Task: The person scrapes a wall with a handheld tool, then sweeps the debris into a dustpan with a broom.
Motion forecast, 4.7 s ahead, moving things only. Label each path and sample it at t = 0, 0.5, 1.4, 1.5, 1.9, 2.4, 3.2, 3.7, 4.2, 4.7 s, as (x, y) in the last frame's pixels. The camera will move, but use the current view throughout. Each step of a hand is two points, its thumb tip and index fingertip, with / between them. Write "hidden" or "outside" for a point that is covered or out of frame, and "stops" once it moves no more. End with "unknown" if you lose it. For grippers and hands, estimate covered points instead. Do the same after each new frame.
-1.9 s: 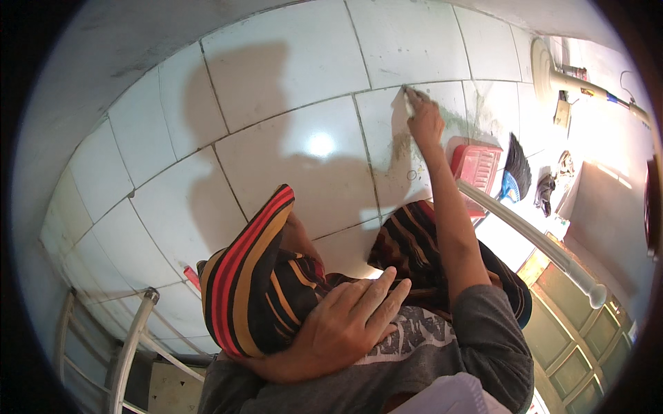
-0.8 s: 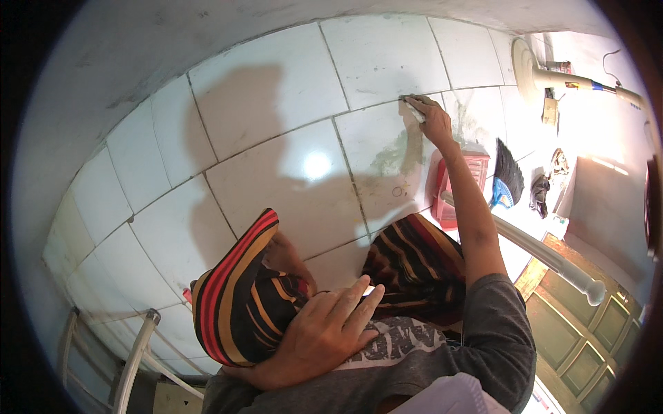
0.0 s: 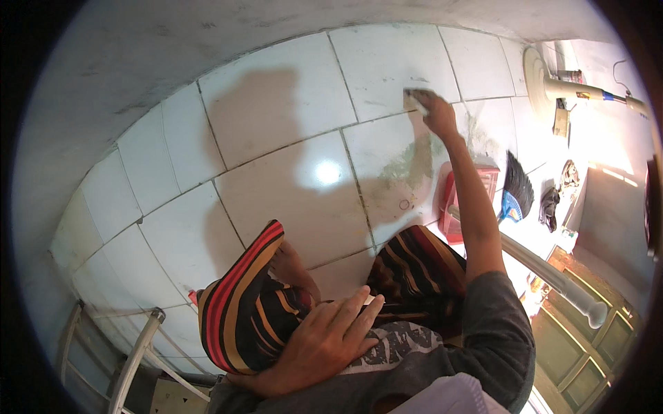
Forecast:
flat rectangular scraper: (417, 101) (420, 101) (410, 116) (398, 93) (392, 103) (387, 98) (376, 117) (385, 101) (369, 103) (363, 131)
right hand: (428, 113)/(412, 91) (427, 104)/(415, 92) (412, 116)/(403, 100) (412, 105)/(394, 86) (408, 112)/(386, 91) (401, 109)/(385, 89) (387, 124)/(371, 104) (389, 109)/(379, 95) (388, 111)/(363, 96) (367, 136)/(352, 121)

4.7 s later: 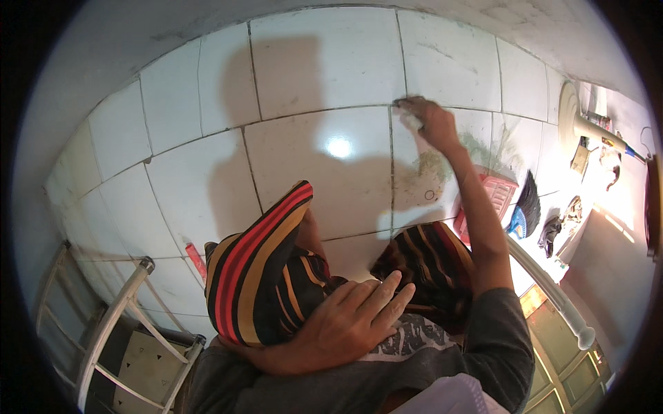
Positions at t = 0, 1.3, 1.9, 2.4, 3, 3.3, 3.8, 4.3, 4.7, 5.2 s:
flat rectangular scraper: (408, 114) (355, 39) (376, 49) (452, 60) (483, 50) (477, 45) (471, 48) (476, 46) stops
left hand: (391, 332)/(408, 287) (375, 317)/(392, 273) (370, 308)/(385, 261) (378, 308)/(388, 258) (397, 268)/(393, 218) (399, 264)/(392, 216) (390, 266)/(386, 218) (386, 267)/(382, 221) stops
right hand: (411, 120)/(400, 102) (353, 47)/(351, 34) (375, 59)/(369, 41) (450, 61)/(453, 54) (485, 48)/(503, 50) (481, 46)/(498, 46) (471, 46)/(486, 50) (477, 44)/(495, 50) (475, 45)/(493, 49) (473, 44)/(490, 48)

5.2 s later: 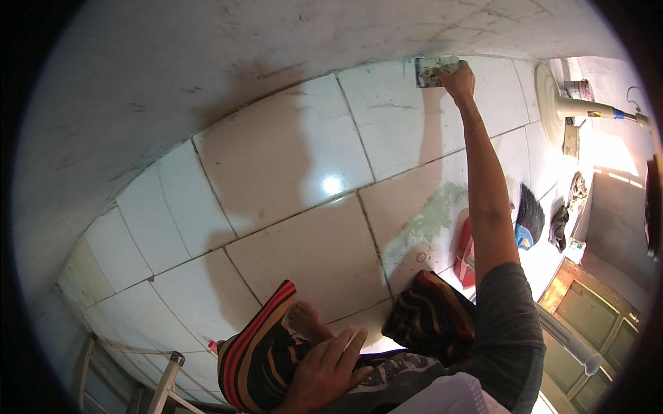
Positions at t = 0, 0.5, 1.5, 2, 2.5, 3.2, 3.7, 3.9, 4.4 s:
flat rectangular scraper: (436, 71) (436, 72) (424, 73) (421, 74) (419, 75) (457, 78) (455, 73) (453, 69) (445, 69)
right hand: (431, 71)/(450, 69) (435, 70)/(450, 72) (421, 74)/(439, 75) (415, 74)/(432, 74) (418, 73)/(437, 72) (453, 70)/(469, 79) (444, 66)/(473, 67) (439, 66)/(466, 64) (432, 65)/(460, 56)

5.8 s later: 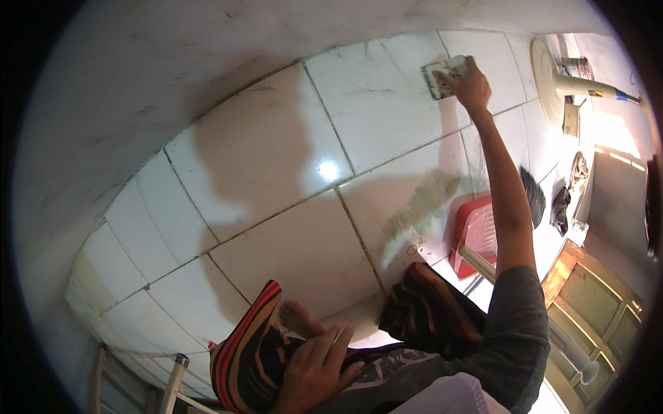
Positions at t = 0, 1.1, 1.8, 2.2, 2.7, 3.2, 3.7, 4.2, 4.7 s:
flat rectangular scraper: (444, 78) (469, 148) (451, 151) (404, 187) (426, 187) (424, 203) (410, 283) (420, 272) (441, 222)
left hand: (361, 365)/(348, 330) (361, 386)/(353, 353) (364, 404)/(359, 376) (365, 407)/(365, 381) (370, 408)/(369, 380) (372, 409)/(374, 381) (380, 412)/(390, 381) (375, 411)/(389, 380) outside/(391, 390)
right hand: (442, 74)/(465, 62) (461, 145)/(484, 138) (448, 149)/(472, 136) (403, 190)/(426, 165) (425, 187)/(447, 173) (419, 207)/(442, 194) (416, 283)/(416, 277) (427, 267)/(424, 263) (443, 219)/(452, 217)

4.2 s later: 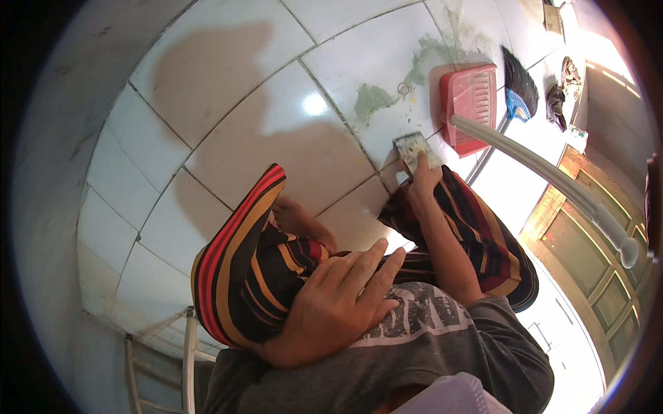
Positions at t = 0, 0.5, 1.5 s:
flat rectangular scraper: (415, 152) (426, 96) (490, 5)
left hand: (389, 303)/(396, 249) (395, 314)/(402, 258) (186, 198)/(172, 190)
right hand: (421, 145)/(417, 143) (428, 91)/(437, 90) (496, 5)/(505, 2)

